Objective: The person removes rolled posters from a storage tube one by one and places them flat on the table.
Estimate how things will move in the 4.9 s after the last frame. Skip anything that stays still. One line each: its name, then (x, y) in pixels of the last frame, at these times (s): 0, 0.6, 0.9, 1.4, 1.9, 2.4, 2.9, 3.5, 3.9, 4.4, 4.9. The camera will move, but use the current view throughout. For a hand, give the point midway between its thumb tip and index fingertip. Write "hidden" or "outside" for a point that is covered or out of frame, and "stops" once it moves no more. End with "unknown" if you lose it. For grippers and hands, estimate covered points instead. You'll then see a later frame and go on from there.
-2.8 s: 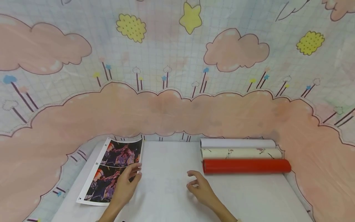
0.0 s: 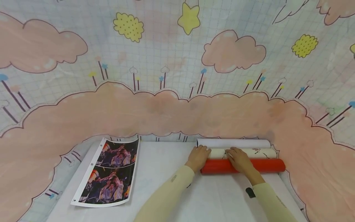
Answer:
cream tube with blossom pattern: (239, 154) (238, 154) (235, 154) (235, 153) (235, 153) (237, 150) (241, 148) (244, 156) (242, 168) (233, 182) (226, 188)
left hand: (203, 154) (200, 157) (195, 156) (197, 154) (197, 153) (198, 148) (199, 148) (198, 154) (194, 167) (186, 182) (182, 190)
right hand: (222, 153) (220, 154) (215, 154) (213, 155) (214, 154) (219, 151) (225, 149) (227, 156) (223, 168) (216, 181) (211, 188)

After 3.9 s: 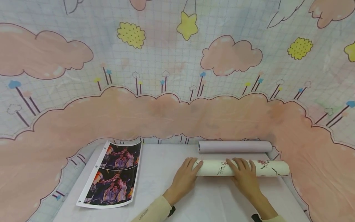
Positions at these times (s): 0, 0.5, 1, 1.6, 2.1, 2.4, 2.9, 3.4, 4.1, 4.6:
cream tube with blossom pattern: (242, 168) (234, 182) (227, 189) (225, 190) (224, 190) (224, 190) (224, 189) (225, 189) (226, 190) (228, 191)
left hand: (196, 168) (188, 183) (183, 191) (174, 188) (174, 192) (175, 191) (175, 190) (176, 190) (174, 190) (173, 191)
right hand: (224, 169) (217, 182) (212, 189) (212, 190) (211, 190) (208, 189) (201, 190) (200, 190) (201, 191) (205, 191)

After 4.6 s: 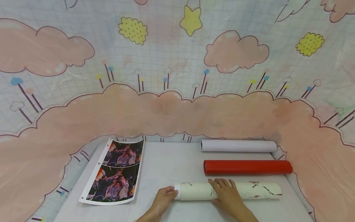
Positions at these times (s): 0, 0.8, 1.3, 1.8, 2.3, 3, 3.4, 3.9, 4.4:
cream tube with blossom pattern: (231, 191) (234, 191) (234, 191) (234, 191) (240, 191) (245, 189) (247, 189) (247, 187) (250, 188)
World Champions poster with white back: (177, 191) (177, 187) (177, 188) (177, 188) (178, 187) (174, 181) (169, 179) (161, 179) (147, 172)
left hand: (175, 190) (172, 185) (173, 186) (172, 187) (169, 187) (155, 180) (142, 176) (125, 174) (105, 171)
right hand: (207, 191) (210, 188) (210, 190) (211, 190) (217, 190) (221, 187) (223, 186) (224, 185) (227, 185)

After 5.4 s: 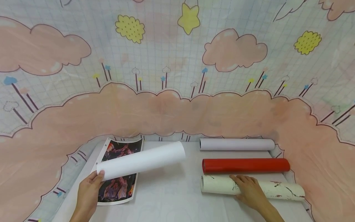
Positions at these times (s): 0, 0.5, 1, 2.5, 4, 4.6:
cream tube with blossom pattern: (252, 188) (252, 184) (252, 178) (247, 166) stops
red tube: (246, 166) (246, 166) (246, 164) (241, 153) stops
World Champions poster with white back: (141, 162) (143, 162) (143, 162) (145, 164) (181, 173) (190, 188)
left hand: (99, 169) (100, 168) (100, 168) (102, 170) (140, 163) (150, 164)
right hand: (228, 186) (229, 183) (231, 178) (227, 164) (213, 162) (205, 181)

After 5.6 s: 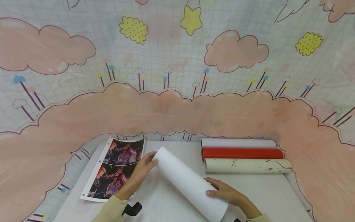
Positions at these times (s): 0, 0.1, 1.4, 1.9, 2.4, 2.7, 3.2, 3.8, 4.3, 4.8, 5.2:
World Champions poster with white back: (190, 183) (190, 183) (179, 173) (182, 176) (188, 178) (185, 179) (185, 179) (184, 183) stops
left hand: (154, 156) (151, 155) (174, 177) (175, 178) (175, 179) (176, 181) (173, 181) (168, 180) (164, 187) (163, 196) (164, 199)
right hand: (200, 185) (200, 183) (183, 184) (190, 177) (191, 178) (190, 180) (191, 183) (194, 183) (198, 184) (199, 191) (197, 193)

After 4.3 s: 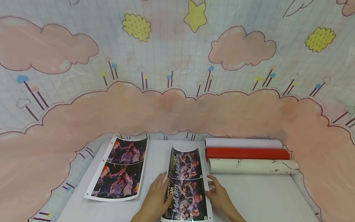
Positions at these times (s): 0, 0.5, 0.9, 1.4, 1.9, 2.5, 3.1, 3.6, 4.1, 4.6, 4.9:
left hand: (167, 187) (167, 196) (167, 199) (169, 197) (169, 197) (169, 197) (169, 196) (169, 197) stops
right hand: (202, 184) (203, 191) (201, 194) (199, 192) stops

